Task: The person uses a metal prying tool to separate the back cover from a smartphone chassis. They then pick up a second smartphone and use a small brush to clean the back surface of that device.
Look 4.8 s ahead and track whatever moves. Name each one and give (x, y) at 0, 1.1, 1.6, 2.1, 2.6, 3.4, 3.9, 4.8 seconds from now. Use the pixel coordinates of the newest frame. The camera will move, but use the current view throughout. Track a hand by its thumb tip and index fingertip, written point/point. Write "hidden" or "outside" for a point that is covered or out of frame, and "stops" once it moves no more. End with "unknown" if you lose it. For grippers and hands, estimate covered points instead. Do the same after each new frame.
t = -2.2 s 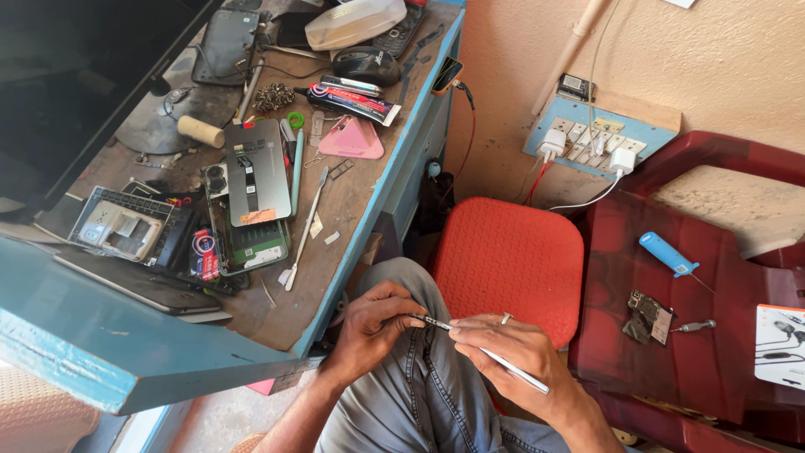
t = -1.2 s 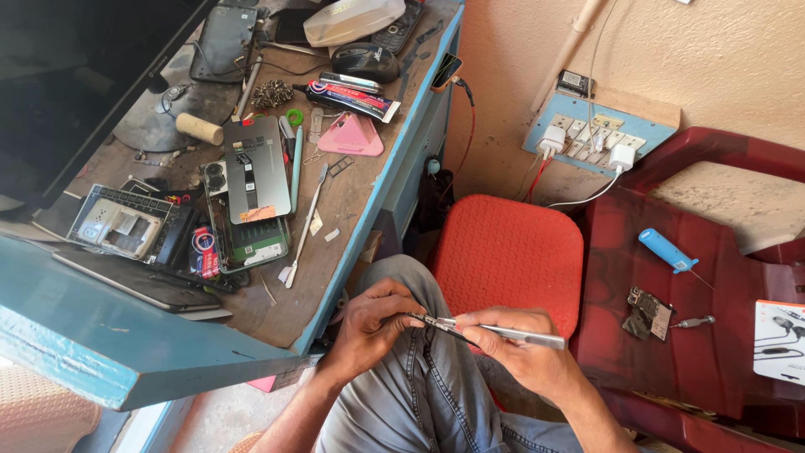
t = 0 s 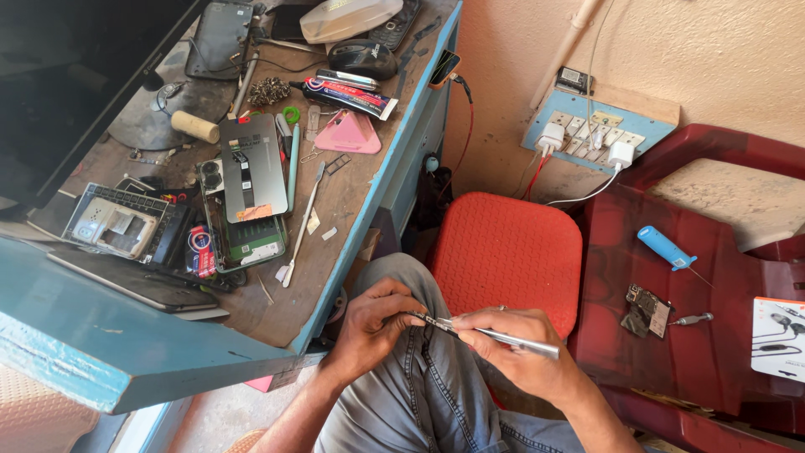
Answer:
silver metal prying blade: (506, 338) (616, 397) (631, 392) (636, 399) (636, 400) (629, 391) (659, 405) (607, 387)
phone chassis with orange ribbon cable: (438, 325) (520, 347) (558, 344) (559, 342) (558, 342) (561, 348) (550, 331) (536, 329)
left hand: (420, 322)/(421, 310) (487, 338)/(490, 324) (524, 338)/(528, 326) (524, 334)/(530, 323) (521, 333)/(529, 324) (522, 338)/(528, 328) (510, 328)/(523, 323) (511, 329)/(521, 323)
right hand: (466, 337)/(459, 324) (589, 386)/(588, 350) (601, 379)/(599, 361) (598, 390)/(601, 370) (598, 395)/(598, 375) (603, 376)/(596, 353) (626, 376)/(621, 354) (568, 355)/(571, 347)

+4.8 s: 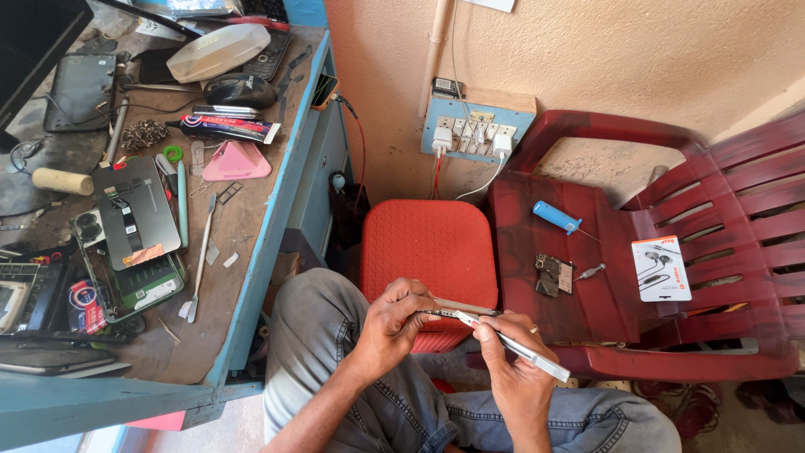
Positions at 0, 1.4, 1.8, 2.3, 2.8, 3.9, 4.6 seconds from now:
silver metal prying blade: (516, 347) (522, 357) (525, 356) (526, 363) (521, 368) stops
phone chassis with orange ribbon cable: (453, 311) (461, 324) (462, 325) stops
left hand: (432, 317)/(437, 309) (443, 314)/(436, 289) (441, 306)/(442, 299) (442, 323)/(444, 303) (440, 327)/(446, 314) (441, 330)/(446, 318) (442, 339)/(443, 321)
right hand: (480, 327)/(481, 319) (487, 341)/(491, 332) (492, 341)/(497, 330) (495, 343)/(508, 331) (489, 347)/(504, 337) stops

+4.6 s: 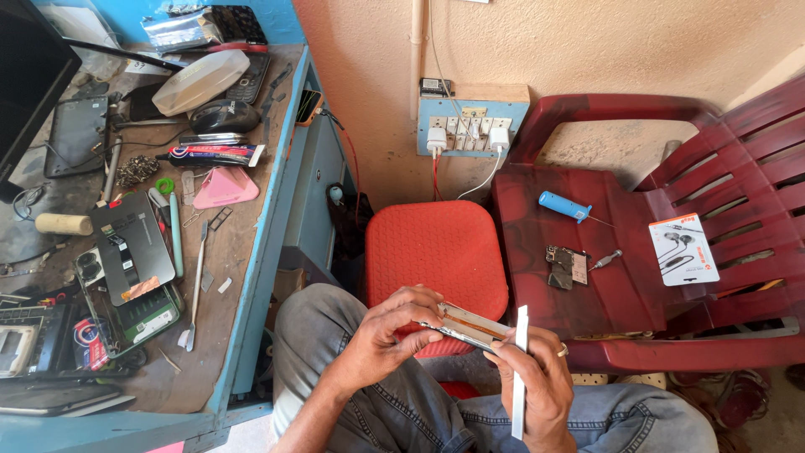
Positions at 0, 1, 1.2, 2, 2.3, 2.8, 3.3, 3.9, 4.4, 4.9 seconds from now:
silver metal prying blade: (519, 371) (520, 363) (520, 364) (557, 354) (531, 328) (510, 346) (503, 345) (501, 344) (501, 343) (562, 343)
phone chassis with orange ribbon cable: (465, 327) (466, 332) (466, 332) (472, 298) (479, 292) (470, 293) stops
left hand: (441, 344)/(440, 326) (441, 341)/(447, 319) (439, 339)/(447, 318) (440, 312)/(448, 298) (445, 306)/(453, 292) (445, 310)/(451, 295) (445, 311)/(452, 296) (443, 312)/(453, 296) stops
right hand: (487, 352)/(500, 342) (486, 346)/(501, 332) (489, 346)/(501, 334) (529, 329)/(524, 306) (495, 311)/(503, 305) (480, 319)/(486, 312) (473, 321)/(477, 313) (472, 322)/(477, 314) (471, 322)/(474, 314) (540, 309)/(536, 295)

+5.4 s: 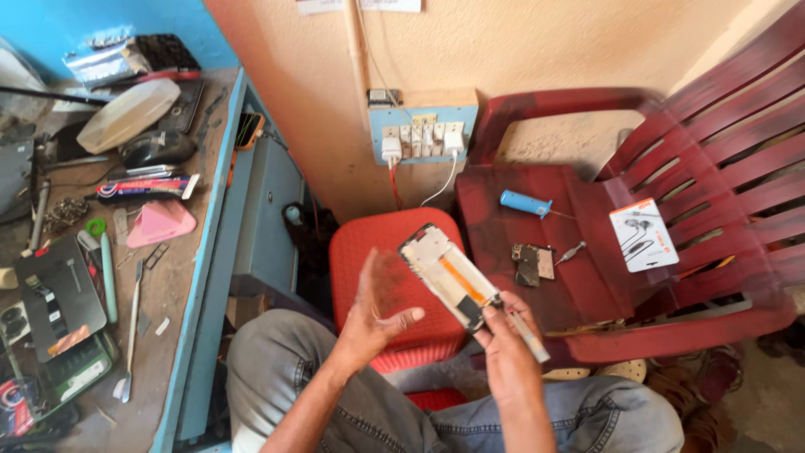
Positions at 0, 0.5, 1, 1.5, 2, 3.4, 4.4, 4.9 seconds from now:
silver metal prying blade: (525, 335) (506, 329) (500, 326) (519, 315) (616, 302) outside (61, 422) outside
phone chassis with orange ribbon cable: (449, 276) (438, 284) (433, 275) (426, 272) (425, 273) (403, 283) (363, 278) (363, 278)
left hand: (420, 311)/(380, 246) (430, 293)/(433, 264) (431, 290)/(434, 265) (422, 287)/(424, 271) (402, 280)/(395, 262) (418, 310)/(403, 276) (512, 328)/(512, 309) (454, 334)/(462, 317)
right hand: (493, 312)/(502, 296) (480, 314)/(487, 302) (473, 316)/(483, 299) (494, 300)/(490, 283) (591, 305)/(578, 287) outside/(787, 339) (94, 426)/(45, 408) outside

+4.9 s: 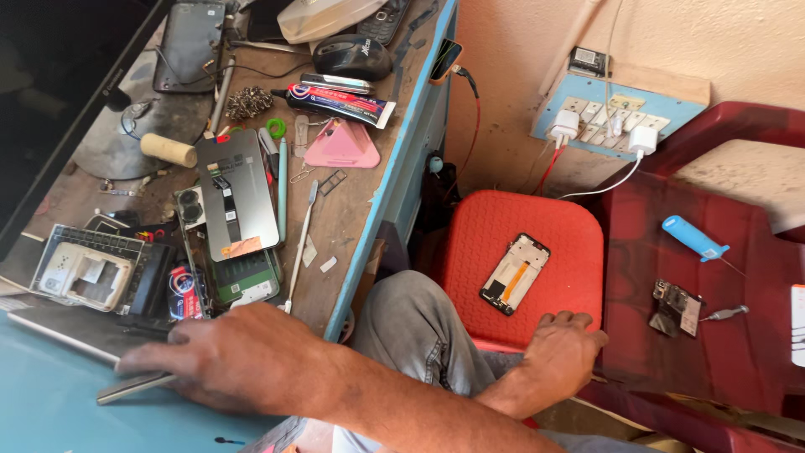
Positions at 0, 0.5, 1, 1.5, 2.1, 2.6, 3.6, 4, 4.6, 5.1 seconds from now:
silver metal prying blade: (136, 386) (136, 360) (628, 296) (614, 357) (585, 329) (582, 326) (592, 320) (596, 331) (633, 283) (636, 274)
black smartphone: (94, 332) (129, 325) (462, 264) (581, 283) (567, 279) (560, 280) (573, 277) (578, 280) (580, 299) (582, 303)
left hand: (581, 361)/(596, 346) (575, 342)/(575, 332) (579, 321)/(578, 307) (551, 266)/(566, 263) (574, 276)/(564, 247) (545, 260)/(581, 267) (590, 298)/(576, 247) (592, 296)/(574, 247) (601, 318)/(576, 259) (604, 334)/(574, 261)
right hand: (182, 385)/(122, 368) (158, 365)/(155, 333) (542, 294)/(543, 267) (593, 337)/(618, 321) (554, 333)/(558, 311) (538, 325)/(559, 308) (570, 321)/(562, 307) (577, 319)/(566, 315) (601, 282)/(596, 265) (608, 292)/(607, 258)

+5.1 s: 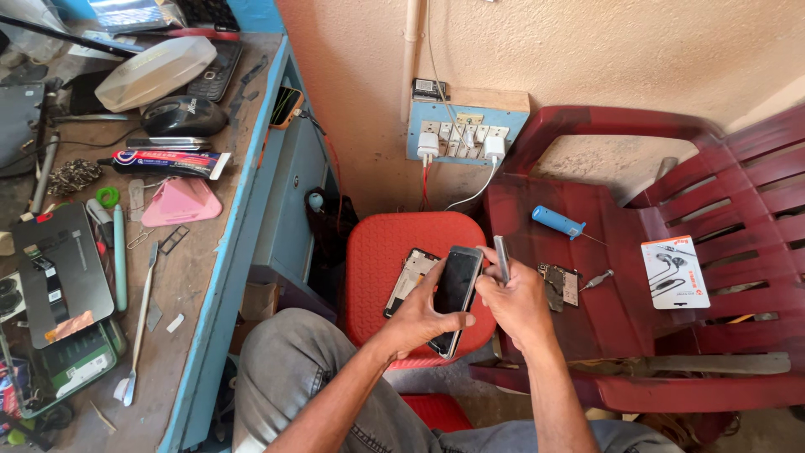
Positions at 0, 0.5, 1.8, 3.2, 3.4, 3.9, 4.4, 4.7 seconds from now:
silver metal prying blade: (502, 259) (511, 258) (477, 321) (560, 307) (511, 320) (506, 302) (518, 294) (479, 327)
black smartphone: (454, 297) (456, 299) (439, 279) (433, 283) (433, 283) (440, 288) (457, 287) (424, 272)
dark phone back cover: hidden hidden (444, 287) (505, 268) (474, 291) (463, 282) (445, 267) (445, 267)
left hand: (473, 322)/(450, 258) (469, 330)/(456, 255) (450, 283)/(447, 258) (424, 288)/(455, 261) (423, 284)/(458, 260) (425, 264)/(466, 269) (409, 251)/(457, 270) (411, 250)/(426, 237)
right hand: (481, 281)/(478, 250) (483, 274)/(480, 253) (451, 336)/(453, 309) (531, 306)/(530, 297) (486, 318)/(485, 318) (484, 298)/(476, 299) (507, 274)/(500, 282) (463, 304)/(459, 308)

